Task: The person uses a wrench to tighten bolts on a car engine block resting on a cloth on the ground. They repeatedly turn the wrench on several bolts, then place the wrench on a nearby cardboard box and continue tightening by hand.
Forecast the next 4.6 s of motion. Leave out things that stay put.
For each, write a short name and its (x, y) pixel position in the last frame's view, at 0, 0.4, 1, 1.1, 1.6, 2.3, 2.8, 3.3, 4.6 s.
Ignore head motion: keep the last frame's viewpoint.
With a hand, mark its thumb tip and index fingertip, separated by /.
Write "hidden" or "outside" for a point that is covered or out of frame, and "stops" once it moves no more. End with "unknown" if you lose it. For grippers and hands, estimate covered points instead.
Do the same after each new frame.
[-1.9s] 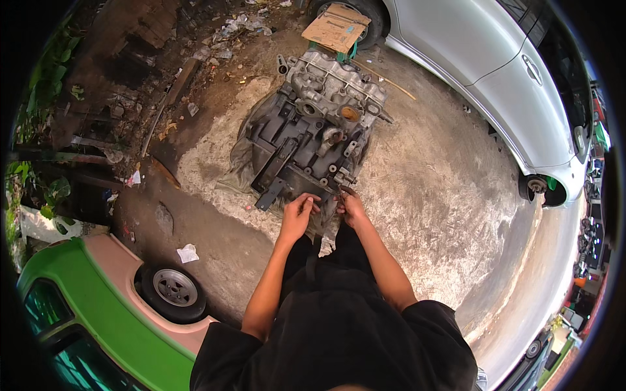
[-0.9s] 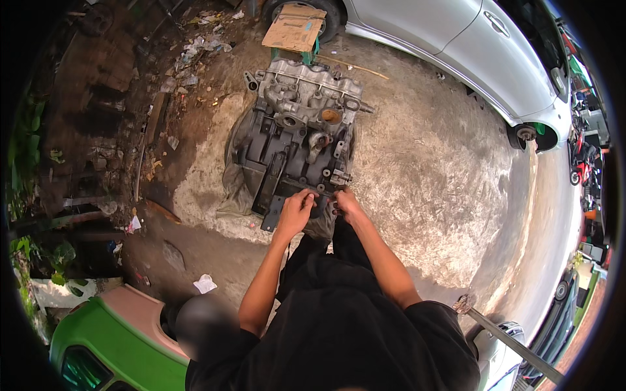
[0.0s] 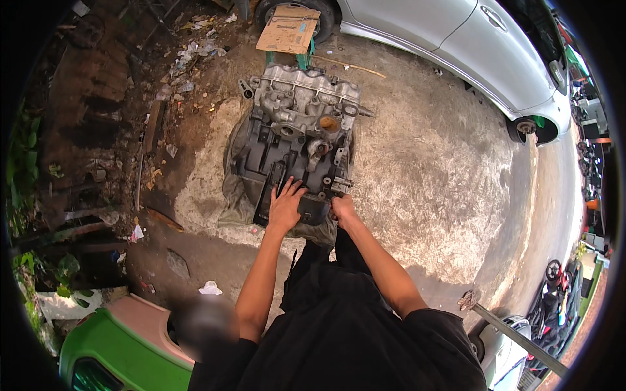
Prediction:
small metal wrench: (334, 197) (335, 198) (339, 199) (338, 199) (342, 195) (341, 186) (339, 183) (337, 187) (342, 188)
right hand: (331, 198)/(331, 200) (332, 200)/(331, 198) (334, 204)/(335, 196) (336, 203)/(334, 194) (341, 197)/(343, 196) (339, 191)/(340, 190) (337, 189)/(339, 188) (328, 189)/(328, 189) (340, 192)/(343, 191)

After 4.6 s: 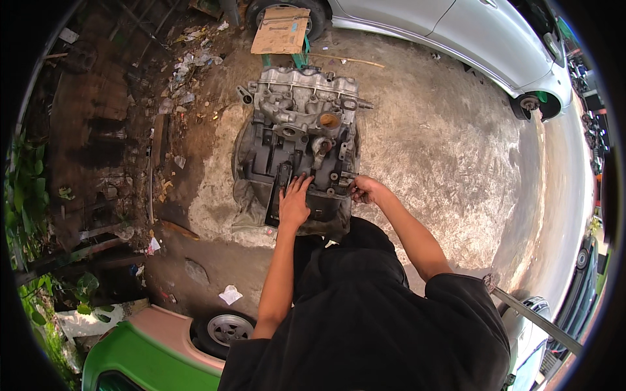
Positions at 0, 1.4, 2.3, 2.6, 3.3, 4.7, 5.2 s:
left hand: (301, 207)/(310, 177) (302, 204)/(311, 173) (302, 204)/(309, 174) (303, 204)/(308, 174) (307, 202)/(302, 171) (308, 200)/(300, 174) (314, 202)/(316, 177)

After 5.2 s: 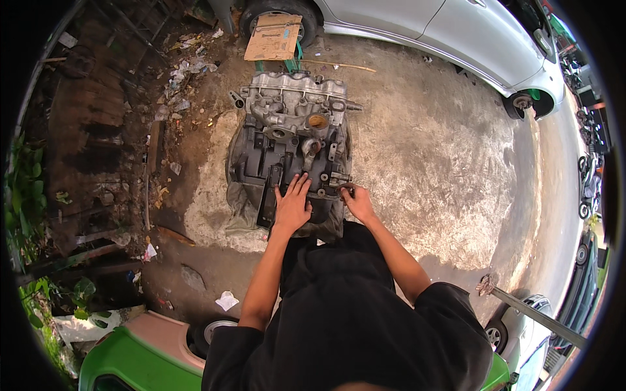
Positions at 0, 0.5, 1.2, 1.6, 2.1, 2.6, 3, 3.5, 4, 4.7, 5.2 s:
small metal wrench: (342, 187) (347, 185) (342, 202) (350, 192) (349, 181) (348, 179) (348, 178) (344, 187) (345, 199) (348, 186) (347, 190)
right hand: (343, 190)/(342, 188) (343, 188)/(345, 184) (338, 207)/(344, 203) (352, 190)/(353, 191) (346, 181)/(347, 181) (346, 182)/(347, 181) (347, 180)/(347, 181) (339, 193)/(344, 187) (342, 206)/(347, 202) (347, 189)/(347, 189) (346, 192)/(347, 193)

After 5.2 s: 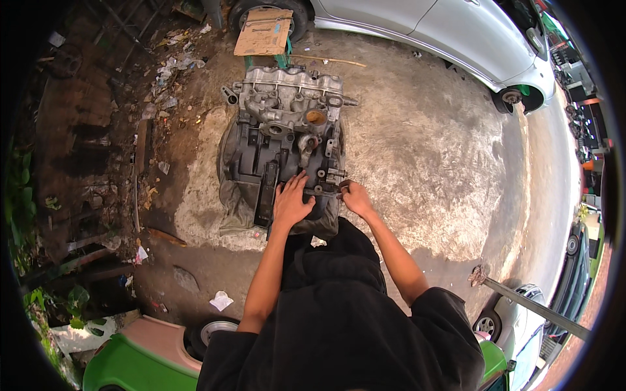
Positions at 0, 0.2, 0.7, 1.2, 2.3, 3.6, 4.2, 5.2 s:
small metal wrench: (342, 186) (341, 186) (339, 198) (341, 193) (337, 194) (344, 185) (341, 188) (341, 194)
right hand: (342, 188)/(343, 189) (341, 185)/(344, 188) (337, 211)/(341, 200) (345, 198)/(344, 192) (336, 209)/(341, 197) (346, 183)/(341, 186) (340, 187)/(340, 187) (342, 202)/(345, 196)

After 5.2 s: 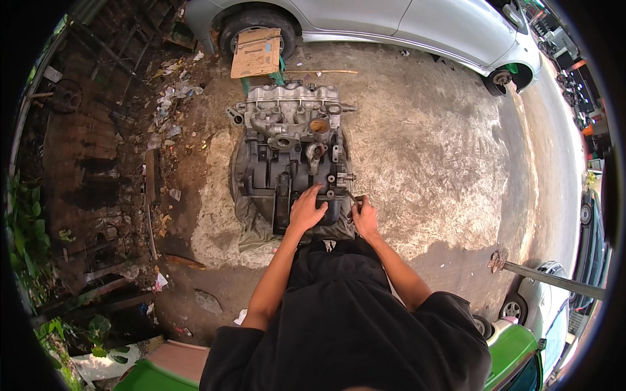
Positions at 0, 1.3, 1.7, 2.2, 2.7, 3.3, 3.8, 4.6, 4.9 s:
small metal wrench: (352, 197) (347, 196) (352, 199) (353, 193) (355, 186) (348, 186) (348, 201) (358, 193) (358, 191)
right hand: (354, 204)/(357, 199) (343, 205)/(350, 193) (350, 208)/(357, 197) (355, 195)/(355, 197) (356, 185)/(354, 187) (344, 190)/(347, 183) (345, 211)/(352, 202) (358, 201)/(358, 197) (363, 193)/(361, 194)

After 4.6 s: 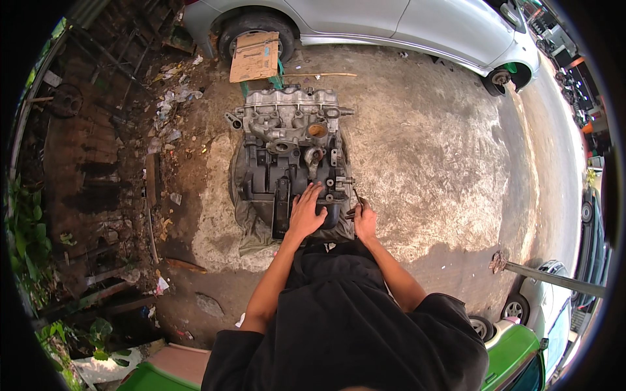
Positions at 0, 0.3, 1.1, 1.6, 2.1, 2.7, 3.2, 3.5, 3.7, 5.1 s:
small metal wrench: (357, 196) (357, 194) (355, 189) (351, 188) (349, 203) (354, 196) (353, 185) (350, 183) (350, 183) (348, 200)
right hand: (358, 204)/(358, 201) (362, 196)/(360, 197) (356, 189)/(356, 191) (349, 191)/(352, 190) (347, 217)/(355, 203) (357, 196)/(358, 200) (354, 183)/(354, 189) (353, 180)/(355, 184) (352, 181)/(352, 187) (345, 208)/(352, 202)

